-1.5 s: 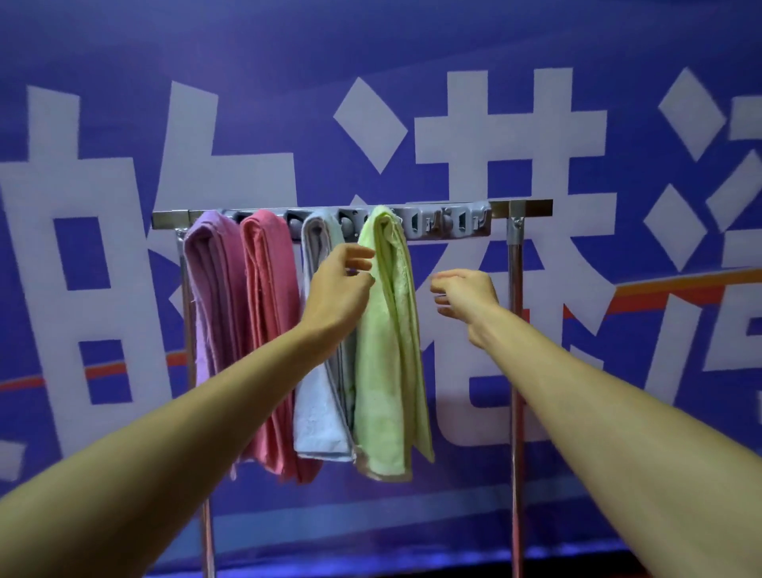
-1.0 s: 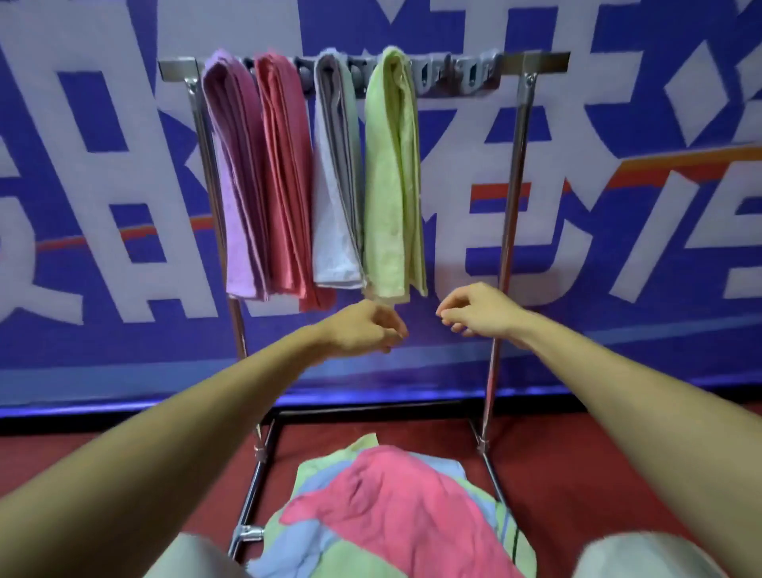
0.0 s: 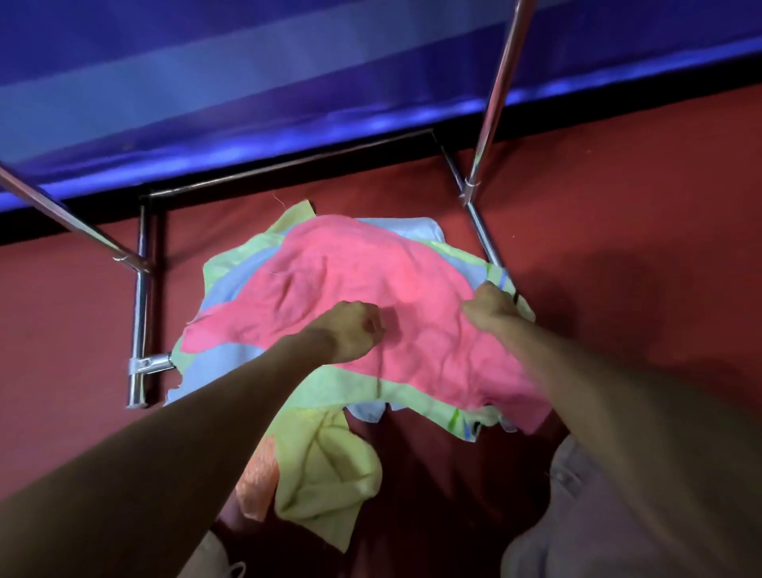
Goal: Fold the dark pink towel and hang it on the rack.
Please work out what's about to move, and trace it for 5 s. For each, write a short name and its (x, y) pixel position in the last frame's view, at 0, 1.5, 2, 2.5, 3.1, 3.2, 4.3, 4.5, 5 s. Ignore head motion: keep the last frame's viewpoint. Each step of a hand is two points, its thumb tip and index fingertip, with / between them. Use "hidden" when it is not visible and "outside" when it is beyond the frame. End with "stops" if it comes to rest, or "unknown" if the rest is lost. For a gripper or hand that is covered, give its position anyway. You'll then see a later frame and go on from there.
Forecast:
left hand: (375, 331)/(380, 333) outside/(2, 109) (30, 117)/(57, 109) (225, 264)/(130, 171) outside outside outside outside outside
right hand: (464, 303)/(480, 298) (80, 149)/(160, 123) (39, 88)/(61, 85) (144, 85)/(185, 109) (147, 92)/(95, 52) (94, 119)/(82, 65) (248, 206)/(249, 184) (139, 137)/(111, 136) (25, 206)/(87, 180)

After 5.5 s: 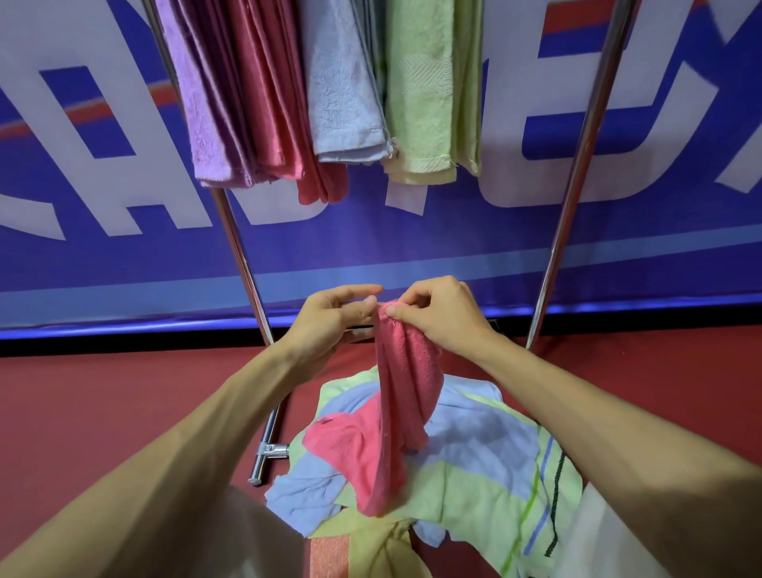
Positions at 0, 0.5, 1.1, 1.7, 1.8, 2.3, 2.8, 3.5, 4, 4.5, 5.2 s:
dark pink towel: (391, 411) (374, 409) (374, 402) (368, 366) (357, 336) (320, 160) (376, 95) (399, 386) (405, 426) (398, 437) (400, 440)
left hand: (376, 303)/(384, 292) (345, 310)/(373, 292) (356, 315)/(354, 294) (313, 266)/(315, 269) (293, 218)/(291, 232) outside outside (332, 235)/(336, 243) (369, 298)/(375, 303) (396, 314)/(397, 316) (383, 341)/(376, 284)
right hand: (384, 305)/(394, 312) (397, 342)/(392, 308) (404, 324)/(413, 330) (408, 249)/(426, 246) (396, 188)/(421, 187) outside outside (431, 220)/(438, 237) (427, 299)/(420, 299) (406, 318)/(400, 324) (414, 330)/(395, 323)

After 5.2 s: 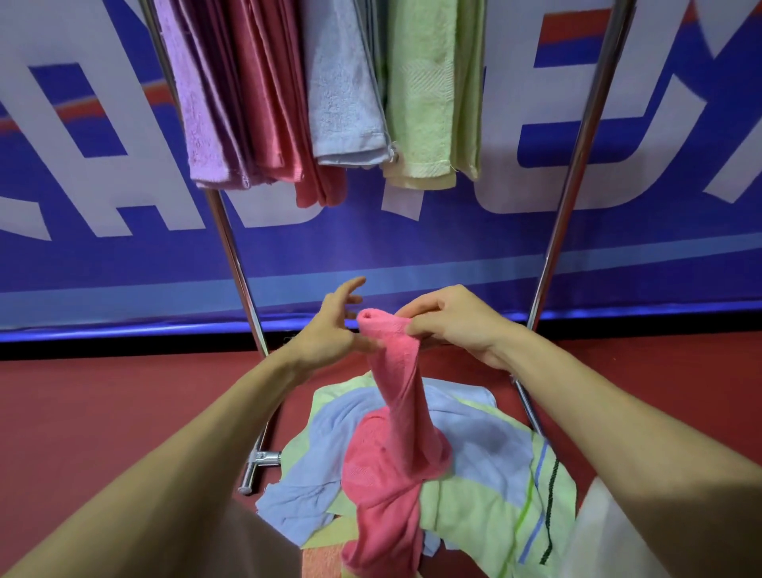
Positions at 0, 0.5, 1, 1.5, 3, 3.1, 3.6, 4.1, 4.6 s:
dark pink towel: (399, 447) (396, 446) (408, 327) (445, 206) (419, 374) (422, 380) (429, 404) (439, 401) (423, 394)
left hand: (381, 346)/(373, 288) (404, 319)/(404, 326) (399, 50)/(391, 74) outside (321, 189)/(320, 195) (311, 228)/(306, 232) (340, 302)/(368, 315) (435, 375)/(440, 380) (412, 309)/(413, 301)
right hand: (413, 335)/(394, 328) (423, 316)/(420, 316) (423, 47)/(430, 44) outside (423, 317)/(414, 315) (429, 324)/(423, 325) (419, 292)/(417, 302) (423, 287)/(423, 283) (440, 280)/(436, 294)

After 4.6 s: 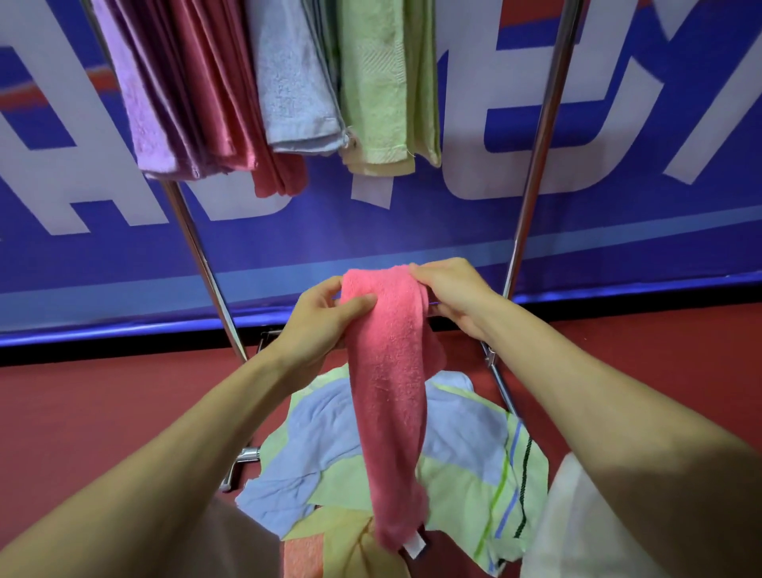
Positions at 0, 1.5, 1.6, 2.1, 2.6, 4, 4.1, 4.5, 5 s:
dark pink towel: (391, 381) (388, 351) (393, 351) (420, 352) (431, 262) outside outside outside (468, 27)
left hand: (375, 298)/(377, 289) (368, 307)/(370, 311) (373, 303)/(374, 308) (417, 257)/(427, 254) (453, 78)/(481, 79) outside outside outside outside
right hand: (405, 267)/(402, 282) (379, 260)/(392, 257) (390, 257)/(403, 254) (453, 247)/(459, 250) (481, 66)/(450, 86) outside outside outside outside

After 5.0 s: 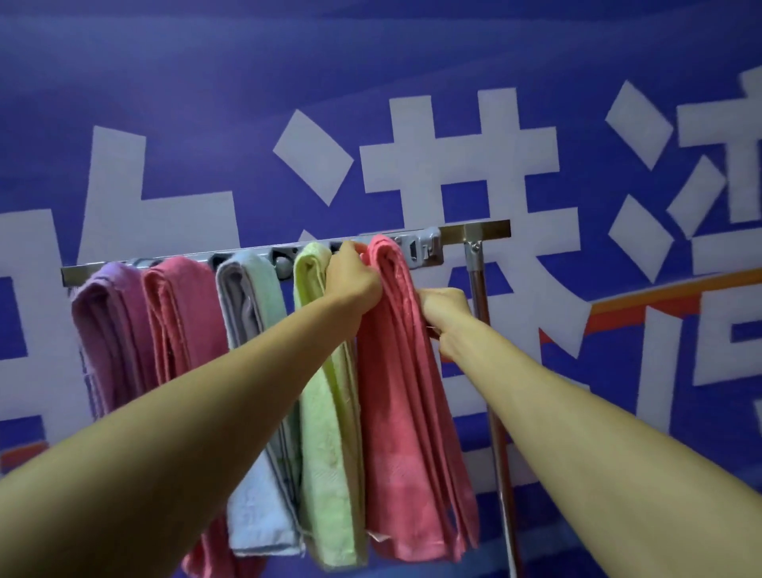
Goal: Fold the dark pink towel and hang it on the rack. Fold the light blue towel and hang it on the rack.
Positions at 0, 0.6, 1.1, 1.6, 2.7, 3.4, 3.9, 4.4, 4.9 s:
dark pink towel: (407, 405) (401, 478) stops
left hand: (387, 262)/(381, 259) (343, 427)/(365, 391) outside outside outside outside outside outside outside
right hand: (392, 291)/(398, 303) (413, 367)/(401, 364) outside outside outside outside outside outside outside

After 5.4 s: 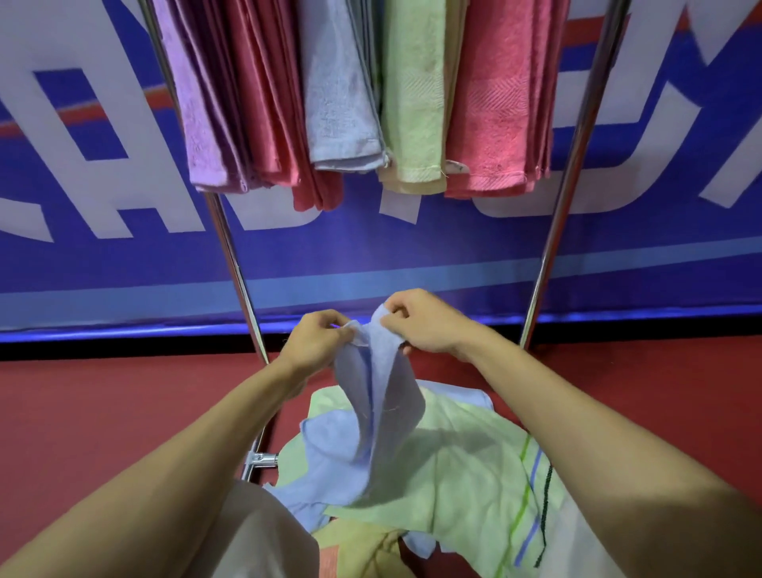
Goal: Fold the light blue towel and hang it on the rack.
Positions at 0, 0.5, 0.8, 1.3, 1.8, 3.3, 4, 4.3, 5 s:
light blue towel: (363, 423) (359, 438) (358, 441) (368, 438) (397, 427) (391, 421) (378, 394) (359, 319) hidden
left hand: (361, 332)/(358, 338) (359, 340)/(368, 341) (358, 345)/(356, 346) (363, 378)/(364, 375) (391, 381)/(385, 338) (396, 376)/(391, 365) (335, 270)/(334, 275) (261, 72)/(262, 86) unknown
right hand: (392, 318)/(389, 327) (363, 338)/(372, 351) (375, 365)/(370, 355) (402, 351)/(395, 341) (444, 328)/(435, 326) (458, 318)/(463, 318) (462, 263)/(469, 255) (464, 76)/(460, 82) outside

